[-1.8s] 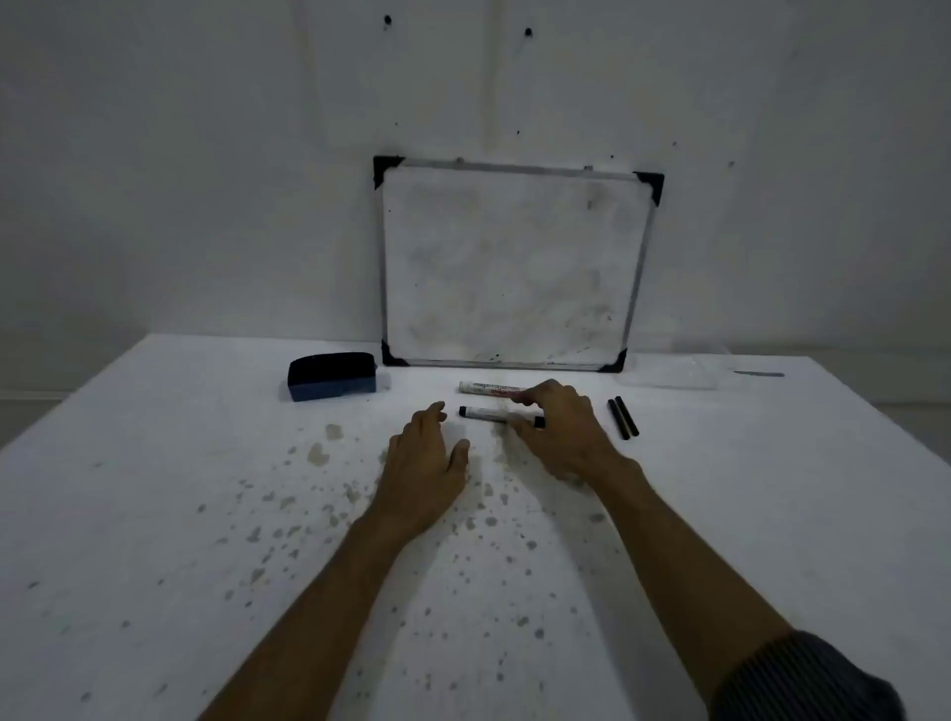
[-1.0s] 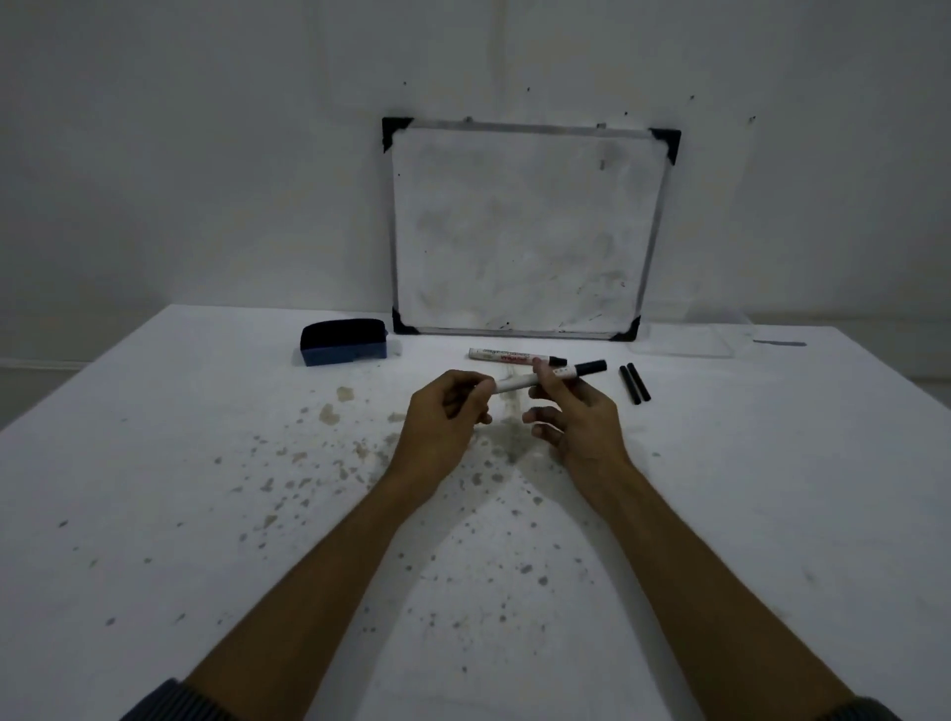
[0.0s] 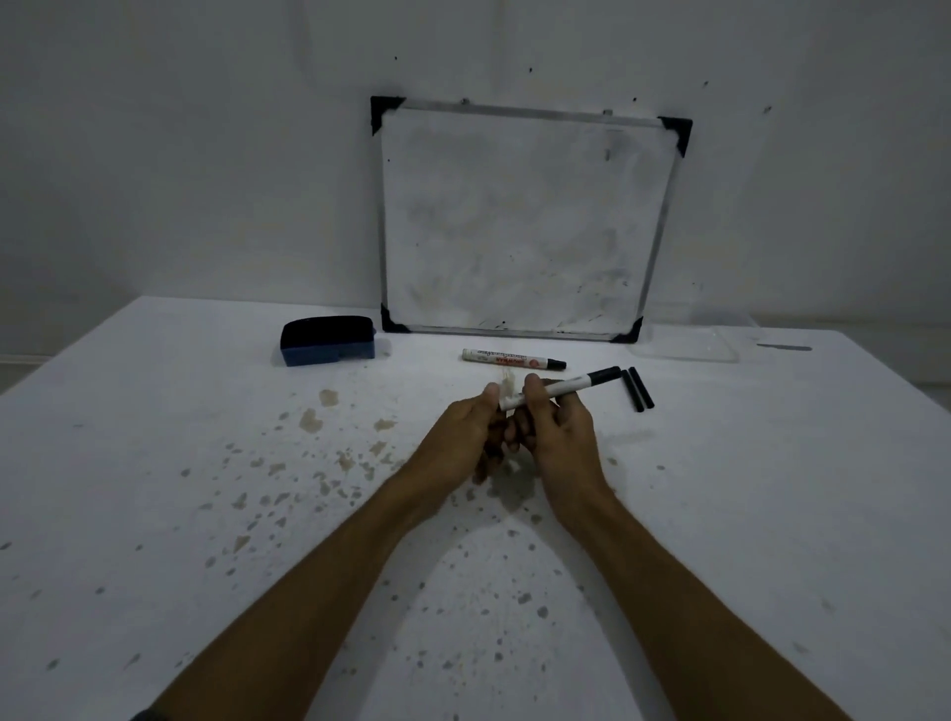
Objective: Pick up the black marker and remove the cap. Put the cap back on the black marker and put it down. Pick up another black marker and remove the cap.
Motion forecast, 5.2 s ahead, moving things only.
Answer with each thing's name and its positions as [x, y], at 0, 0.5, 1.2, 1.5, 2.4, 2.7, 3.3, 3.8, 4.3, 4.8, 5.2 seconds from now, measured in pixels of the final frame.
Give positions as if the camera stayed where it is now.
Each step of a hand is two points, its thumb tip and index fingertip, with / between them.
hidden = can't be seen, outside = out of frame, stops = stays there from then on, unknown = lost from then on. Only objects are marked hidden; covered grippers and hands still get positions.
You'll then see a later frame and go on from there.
white marker with black cap: [559, 388] [560, 387] [576, 389] [575, 387] [516, 394] [554, 385] [599, 376] [543, 424] [555, 430] stops
black ink cartridge: hidden hidden hidden hidden hidden [478, 422] [515, 411] [510, 394] [607, 409] [773, 365] [701, 322]
left hand: [494, 377]/[512, 434] [502, 392]/[501, 430] [446, 403]/[431, 405] [469, 381]/[464, 373] [477, 400]/[518, 401] [485, 392]/[523, 399] [499, 419]/[518, 405] [495, 401]/[499, 392] [587, 399]/[593, 394] [742, 440]/[730, 404] [739, 440]/[722, 407]
right hand: [530, 377]/[512, 399] [526, 375]/[519, 407] [557, 369]/[548, 390] [564, 368]/[549, 384] [481, 400]/[485, 412] [529, 379]/[525, 385] [579, 386]/[580, 396] [529, 425]/[545, 412] [611, 420]/[605, 405] [795, 377]/[796, 373] [712, 322]/[711, 323]

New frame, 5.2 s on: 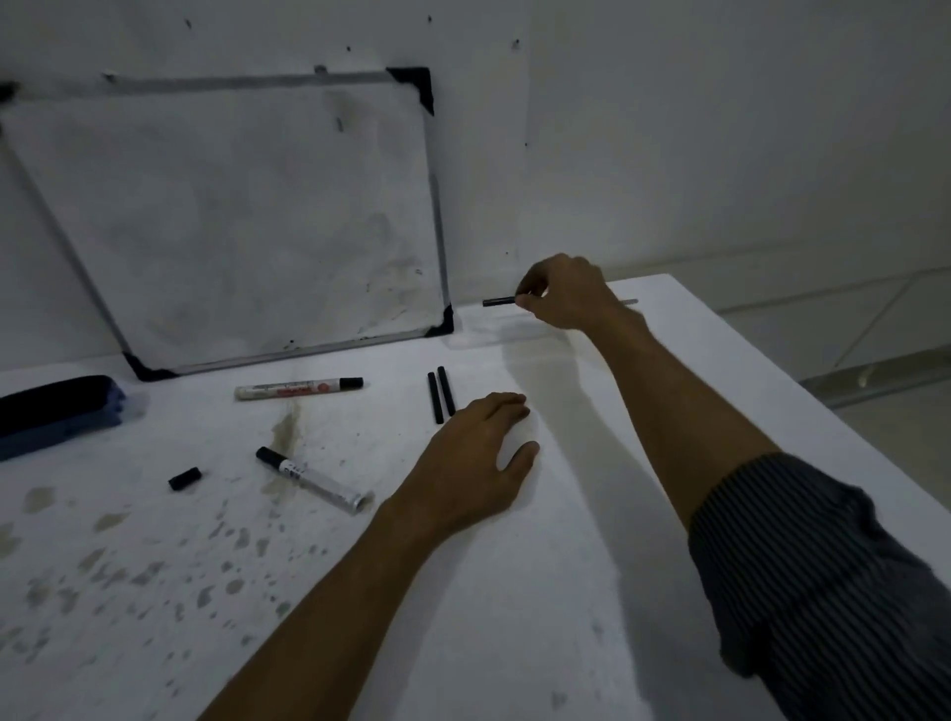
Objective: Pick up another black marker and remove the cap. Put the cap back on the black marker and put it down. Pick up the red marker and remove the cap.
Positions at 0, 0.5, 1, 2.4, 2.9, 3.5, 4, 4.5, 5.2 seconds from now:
white marker with black cap: [312, 479] [312, 479] [312, 479] [212, 472] [192, 483] [196, 478] [208, 484] [186, 490] [39, 510]
black ink cartridge: [508, 300] [501, 322] stops
black ink cartridge: [435, 398] [435, 398] hidden [371, 392] [338, 405] [364, 409] [354, 422] [307, 426] hidden
left hand: [533, 440]/[525, 400] [534, 440]/[526, 399] [466, 398]/[471, 381] [268, 450]/[280, 429] [223, 443]/[248, 423] [250, 456]/[265, 431] [275, 466]/[283, 447] [247, 468]/[263, 447] [53, 479]/[80, 463]
right hand: [516, 300]/[520, 299] [504, 296]/[505, 292] [517, 410]/[508, 403] [386, 414]/[392, 410] [338, 418]/[332, 415] [377, 414]/[380, 409] [364, 412]/[375, 390] [306, 440]/[295, 425] [153, 491]/[173, 453]

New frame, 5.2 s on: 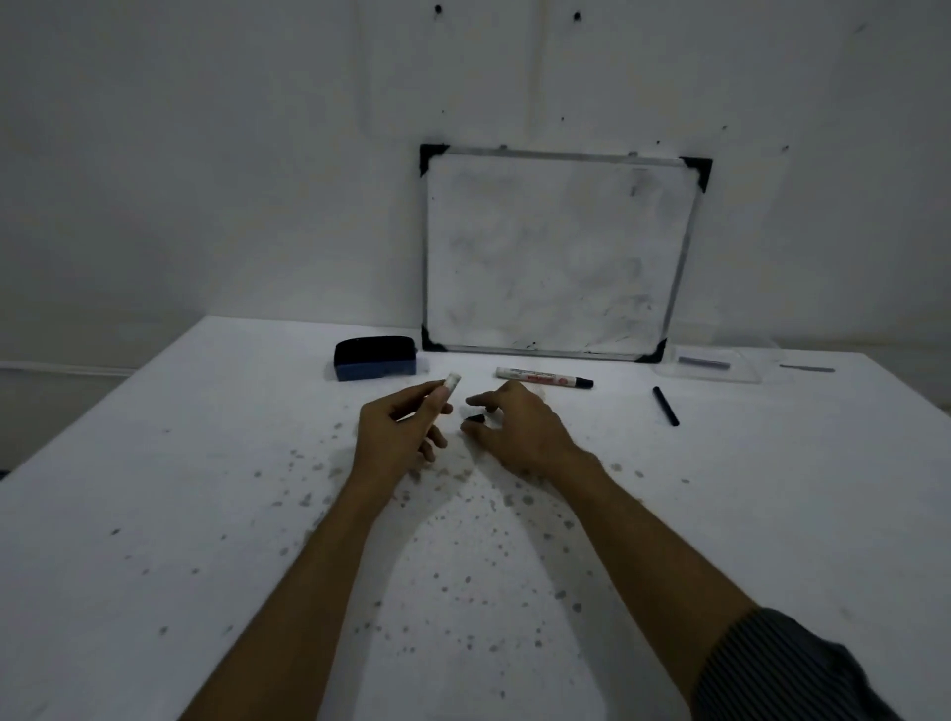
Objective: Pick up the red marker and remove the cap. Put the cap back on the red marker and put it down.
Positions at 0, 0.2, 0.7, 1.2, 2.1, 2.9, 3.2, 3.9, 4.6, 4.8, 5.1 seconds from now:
white marker with black cap: [426, 407] [435, 410] [518, 425] [532, 441] [521, 441] [522, 418] [485, 402] [435, 388] stops
red-labelled marker: [544, 378] [544, 378] [544, 378] [544, 378] [544, 378] [544, 378] [544, 378] [544, 378] [544, 380] [558, 396] [553, 406]
small black end cap: [475, 421] [487, 416] [584, 409] [579, 412] [565, 415] [494, 369] [471, 362] [433, 359] stops
small white end plug: [501, 373] [501, 373] [501, 373] [501, 373] [501, 373] [501, 373] [501, 373] [501, 373] [498, 383] [497, 387] [496, 392]
left hand: [447, 388]/[445, 385] [453, 389]/[452, 387] [546, 405]/[546, 401] [560, 430]/[559, 412] [537, 415]/[543, 447] [503, 386]/[519, 391] [419, 400]/[403, 393] [397, 402]/[390, 393] [544, 379]/[539, 374] [557, 395]/[551, 393] [552, 398]/[543, 382]
right hand: [465, 420]/[468, 400] [479, 417]/[477, 412] [599, 403]/[580, 405] [590, 405]/[576, 406] [575, 417]/[562, 405] [532, 428]/[533, 421] [487, 402]/[490, 416] [446, 392]/[451, 407] [598, 421]/[604, 405] [602, 417]/[614, 389] [578, 421]/[575, 407]

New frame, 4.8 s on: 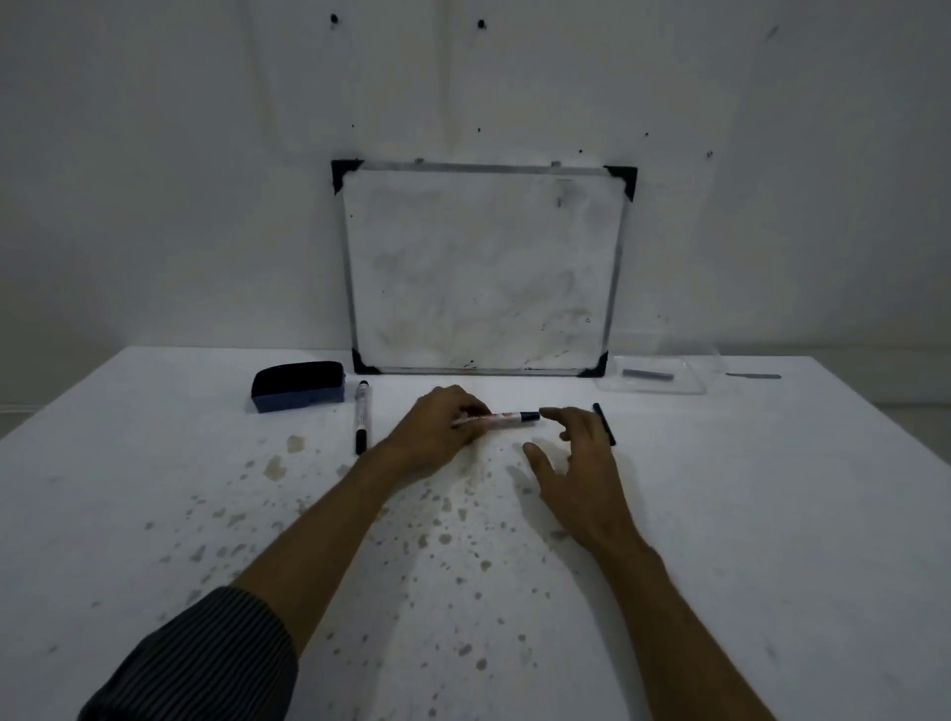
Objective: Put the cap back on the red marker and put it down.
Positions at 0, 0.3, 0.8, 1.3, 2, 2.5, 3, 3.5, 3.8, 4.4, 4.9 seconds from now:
red-labelled marker: [490, 419] [471, 435] [422, 462] [456, 489] [467, 492] [461, 490] [436, 484] [446, 462] [456, 470] [443, 426] [503, 457]
small white end plug: [421, 414] [416, 421] [447, 400] [509, 470] hidden hidden [514, 470] [510, 472] [494, 495] stops
left hand: [488, 419]/[485, 415] [469, 426]/[463, 408] [432, 407]/[468, 423] [489, 482]/[484, 470] [498, 483]/[505, 466] [495, 478]/[509, 464] [464, 456]/[483, 482] [461, 456]/[469, 437] [478, 461]/[479, 454] [458, 419]/[472, 424] [528, 463]/[534, 469]
right hand: [529, 442]/[543, 411] [498, 450]/[497, 434] [483, 449]/[473, 474] [512, 438]/[508, 493] [516, 430]/[527, 495] [512, 427]/[525, 498] [523, 426]/[523, 489] [505, 470]/[513, 462] [507, 438]/[501, 431] [549, 409]/[512, 420] [568, 424]/[512, 413]

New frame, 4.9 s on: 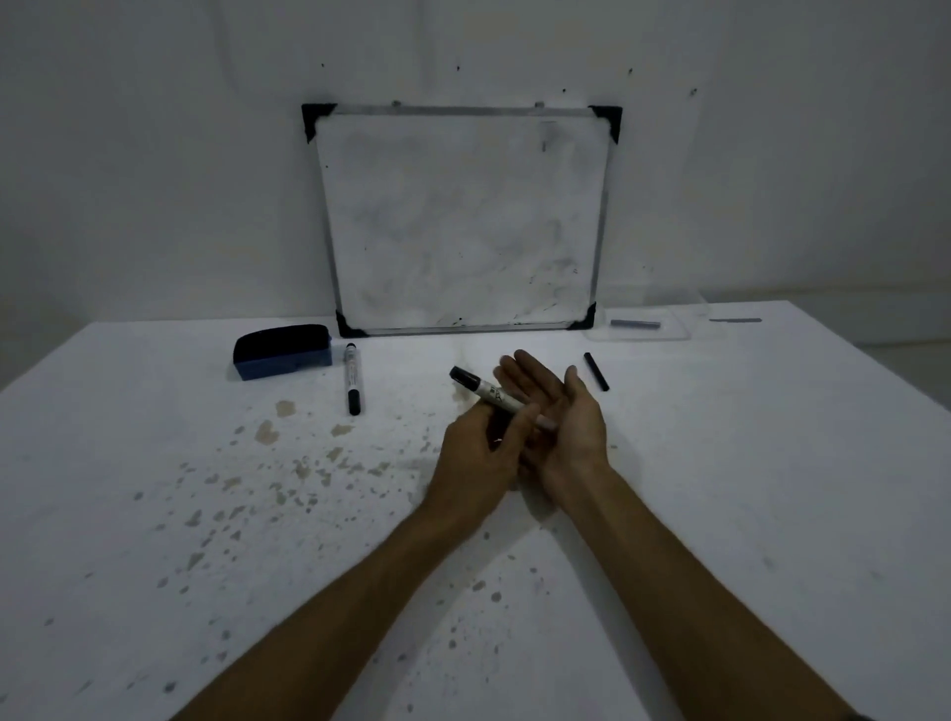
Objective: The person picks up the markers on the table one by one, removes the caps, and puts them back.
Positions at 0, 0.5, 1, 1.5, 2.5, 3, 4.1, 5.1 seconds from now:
red-labelled marker: [504, 400] [420, 372] [415, 367] [423, 417] [422, 429] [422, 429] [425, 428] [415, 435]
black ink cartridge: hidden [500, 385] [518, 374] [534, 370] [628, 305] [624, 319] stops
black ink cartridge: [596, 372] [596, 372] [596, 372] [596, 372] [596, 372] [596, 372] [513, 385] [489, 369]
left hand: [529, 404]/[535, 410] [436, 361]/[453, 379] [425, 372]/[428, 404] [433, 411]/[419, 411] [565, 379]/[555, 359] [571, 373]/[558, 355] [413, 445]/[406, 440] [435, 380]/[448, 416]
right hand: [564, 368]/[509, 360] [509, 381]/[484, 388] [536, 386]/[532, 378] [549, 384]/[546, 377] [645, 304]/[652, 296] [636, 282]/[629, 284] [532, 398]/[532, 400] [512, 358]/[518, 354]

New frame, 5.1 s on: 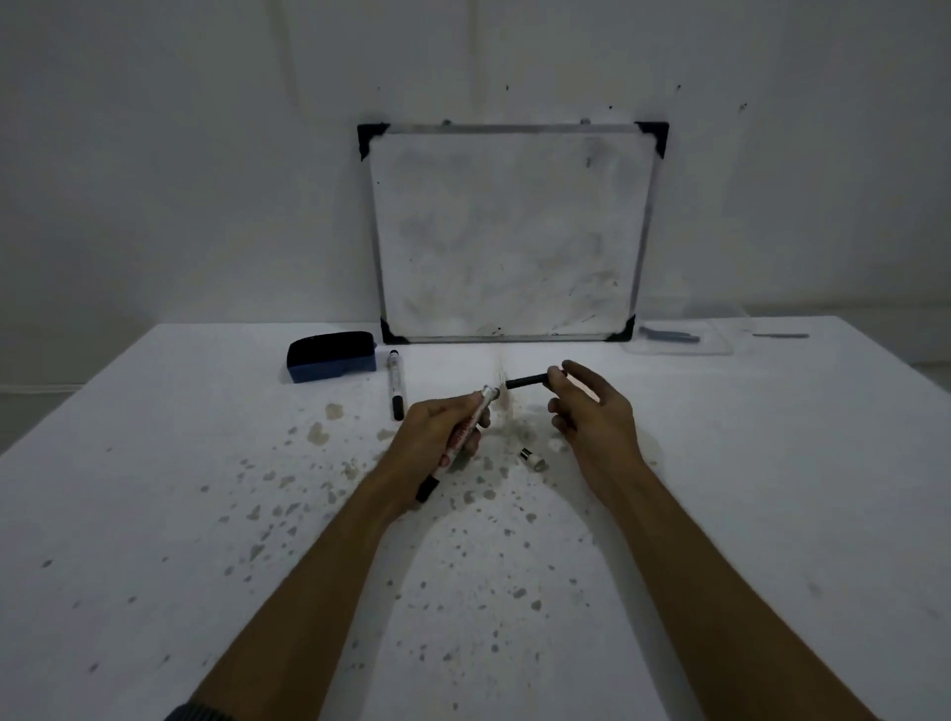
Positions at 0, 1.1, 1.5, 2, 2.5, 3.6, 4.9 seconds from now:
red-labelled marker: [458, 443] [468, 448] [458, 438] [460, 438] [470, 451] [463, 458] [429, 392]
small white end plug: [532, 458] [532, 458] [533, 442] [535, 421] [548, 397] [510, 411] [406, 368]
left hand: [479, 391]/[490, 426] [491, 403]/[507, 415] [472, 389]/[490, 406] [475, 392]/[492, 402] [505, 417]/[511, 403] [490, 414]/[506, 430] [364, 386]/[358, 385]
right hand: [554, 372]/[559, 367] [521, 388]/[526, 370] [500, 417]/[508, 395] [532, 414]/[527, 414] [555, 388]/[539, 393] [520, 408]/[508, 398] [423, 386]/[429, 403]

